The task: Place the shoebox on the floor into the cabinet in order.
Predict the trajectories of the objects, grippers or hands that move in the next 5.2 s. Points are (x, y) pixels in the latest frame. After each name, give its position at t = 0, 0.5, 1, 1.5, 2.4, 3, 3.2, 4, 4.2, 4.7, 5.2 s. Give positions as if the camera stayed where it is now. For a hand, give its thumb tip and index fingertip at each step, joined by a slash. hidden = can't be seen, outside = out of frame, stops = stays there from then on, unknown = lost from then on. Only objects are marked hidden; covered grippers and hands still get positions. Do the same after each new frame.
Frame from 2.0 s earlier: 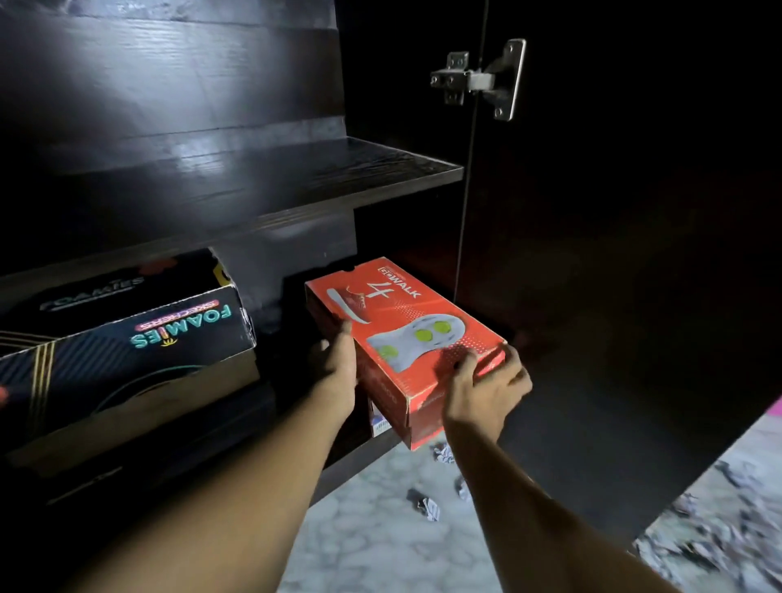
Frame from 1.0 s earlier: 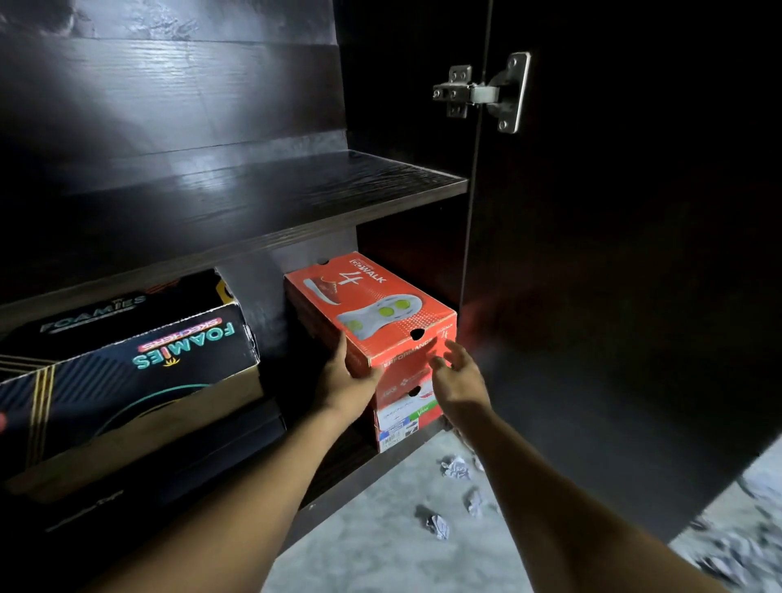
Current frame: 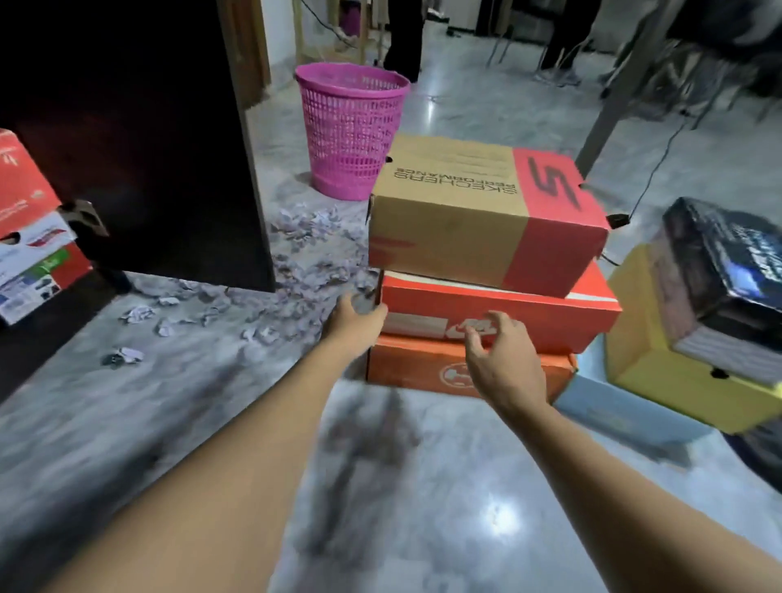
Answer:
tan and red Skechers shoebox: (483, 214) (483, 214) (466, 222) (424, 269) (422, 275) (356, 190) (256, 146) hidden hidden hidden hidden
red Nike shoebox: (495, 308) (495, 308) (470, 328) (439, 376) (420, 369) stops
orange Dr. Osha shoebox: (452, 369) (452, 369) (448, 387) (420, 448) (422, 465) stops
left hand: (382, 302)/(354, 292) (375, 334)/(371, 340) (358, 352)/(360, 349) (311, 423)/(313, 417) (300, 240)/(310, 256) (191, 197)/(209, 223) outside/(23, 188) unknown
right hand: (472, 328)/(484, 313) (532, 361)/(572, 350) (529, 373)/(563, 365) (507, 425)/(544, 420) (532, 269)/(546, 256) (484, 143)/(491, 150) (421, 55)/(422, 91) unknown

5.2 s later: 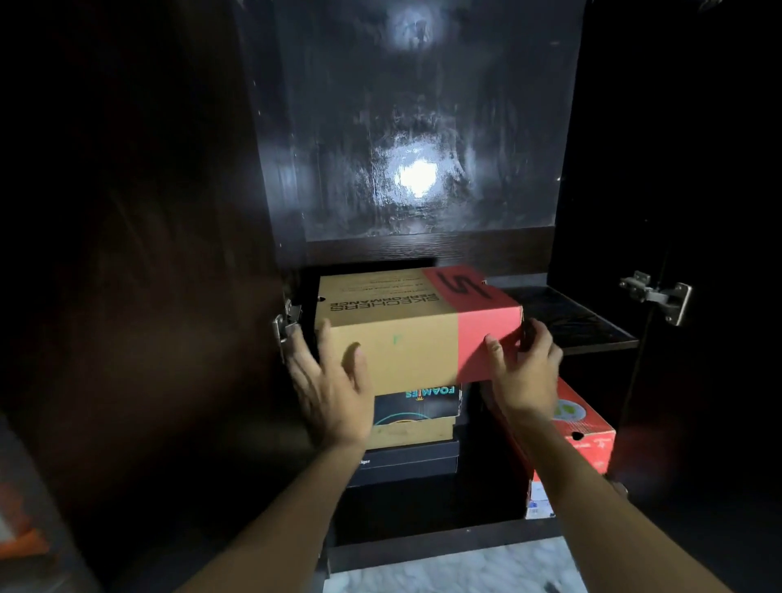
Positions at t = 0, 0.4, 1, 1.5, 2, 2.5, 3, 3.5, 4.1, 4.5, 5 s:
tan and red Skechers shoebox: (415, 328) (402, 303) (383, 317) stops
red Nike shoebox: outside outside outside outside outside outside outside outside outside (677, 587) (500, 288)
left hand: (357, 346)/(324, 324) (365, 332)/(353, 291) (384, 327)/(370, 304) (543, 514)/(546, 505) outside outside outside outside outside (494, 579)/(474, 562) (375, 271)/(342, 278)
right hand: (488, 339)/(527, 324) (432, 338)/(458, 306) (458, 331)/(465, 321) (613, 526)/(624, 495) outside unknown

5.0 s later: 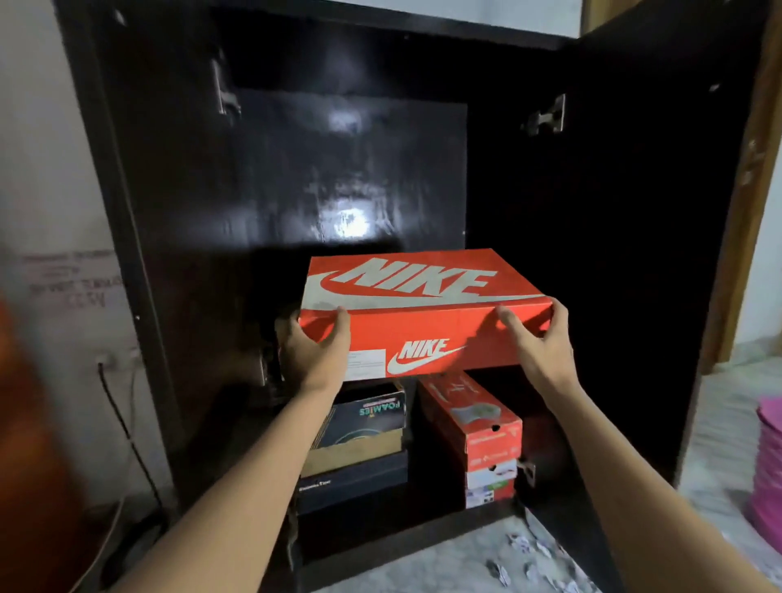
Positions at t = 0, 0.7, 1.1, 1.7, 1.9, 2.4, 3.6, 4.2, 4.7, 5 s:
red Nike shoebox: (422, 312) (347, 288) (339, 284) (339, 294) stops
orange Dr. Osha shoebox: outside outside outside outside outside outside outside outside outside (596, 518)
left hand: (345, 305)/(319, 312) (331, 287)/(310, 259) (317, 309)/(304, 285) (375, 333)/(370, 319) (423, 394)/(422, 385) outside outside outside (518, 591)/(513, 583) (422, 466)/(428, 483)
right hand: (500, 309)/(537, 293) (398, 292)/(428, 271) (385, 305)/(395, 290) (433, 345)/(445, 338) (475, 423)/(485, 411) outside outside outside outside (708, 578)/outside

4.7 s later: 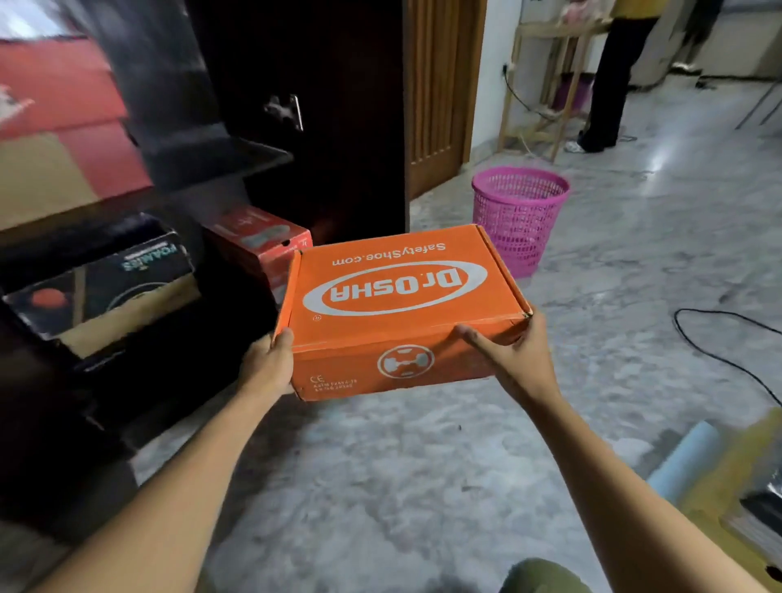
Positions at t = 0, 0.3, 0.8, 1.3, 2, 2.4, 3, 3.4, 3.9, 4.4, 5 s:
orange Dr. Osha shoebox: (401, 308) (299, 222) outside outside outside outside outside stops
light blue shoebox: (684, 462) (684, 462) (684, 462) (684, 462) (684, 462) (684, 462) (684, 462) (684, 462) (684, 462) (684, 462) (677, 562)
left hand: (287, 325)/(290, 327) (138, 241)/(158, 259) outside outside outside outside (228, 126)/(228, 113) (417, 239)/(417, 233) (586, 388)/(584, 380) (662, 530)/(639, 494) (641, 510)/(632, 500)
right hand: (459, 329)/(505, 299) (380, 240)/(429, 211) outside outside outside outside (290, 124)/(307, 117) (457, 261)/(469, 252) (608, 423)/(624, 412) outside outside

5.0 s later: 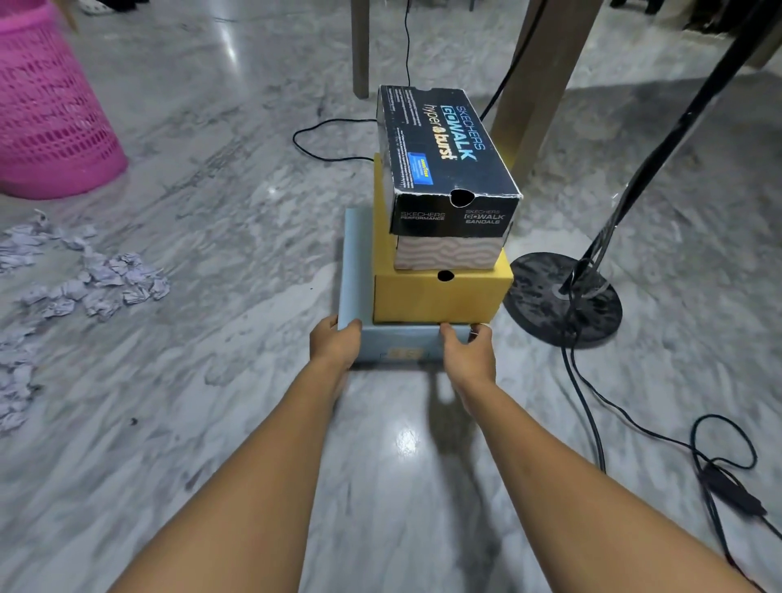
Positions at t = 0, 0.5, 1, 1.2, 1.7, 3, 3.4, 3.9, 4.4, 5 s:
black Skechers GoWalk shoebox: (445, 175) (338, 220) (91, 293) (29, 308) outside hidden hidden hidden hidden hidden
yellow shoebox: (437, 284) (363, 343) (212, 405) (181, 411) (94, 327) stops
light blue shoebox: (401, 335) (325, 417) (154, 537) (110, 557) outside stops
left hand: (356, 319)/(347, 317) (276, 409)/(252, 376) (98, 532)/(78, 487) (49, 557)/(31, 515) outside unknown
right hand: (447, 321)/(464, 326) (381, 377)/(401, 372) (230, 455)/(263, 429) (196, 465)/(232, 436) (79, 354)/(135, 300) unknown

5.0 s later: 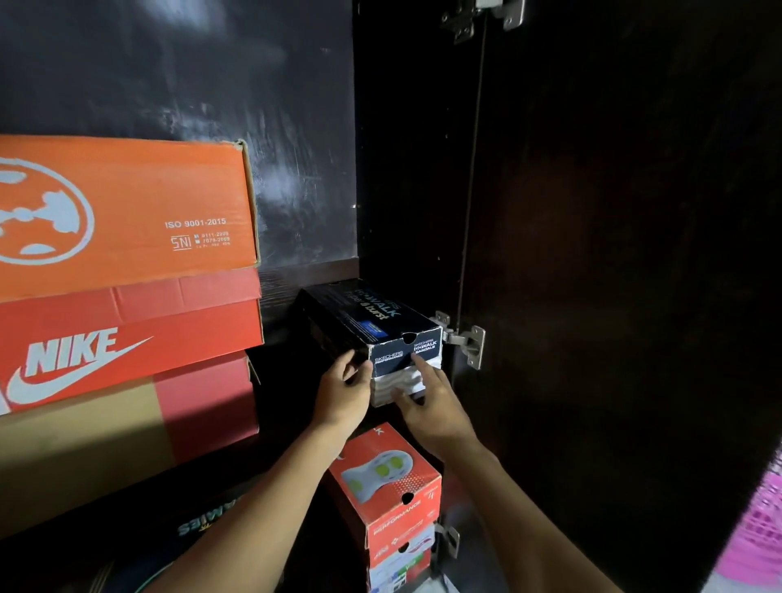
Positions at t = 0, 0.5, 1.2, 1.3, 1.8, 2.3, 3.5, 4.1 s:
black Skechers GoWalk shoebox: (373, 336) (383, 364) stops
yellow shoebox: outside outside outside outside outside outside outside (498, 344)
left hand: (371, 364)/(357, 351) (432, 435)/(426, 423) outside outside outside outside outside (518, 419)/(419, 358)
right hand: (396, 388)/(416, 349) (483, 472)/(496, 438) outside outside unknown

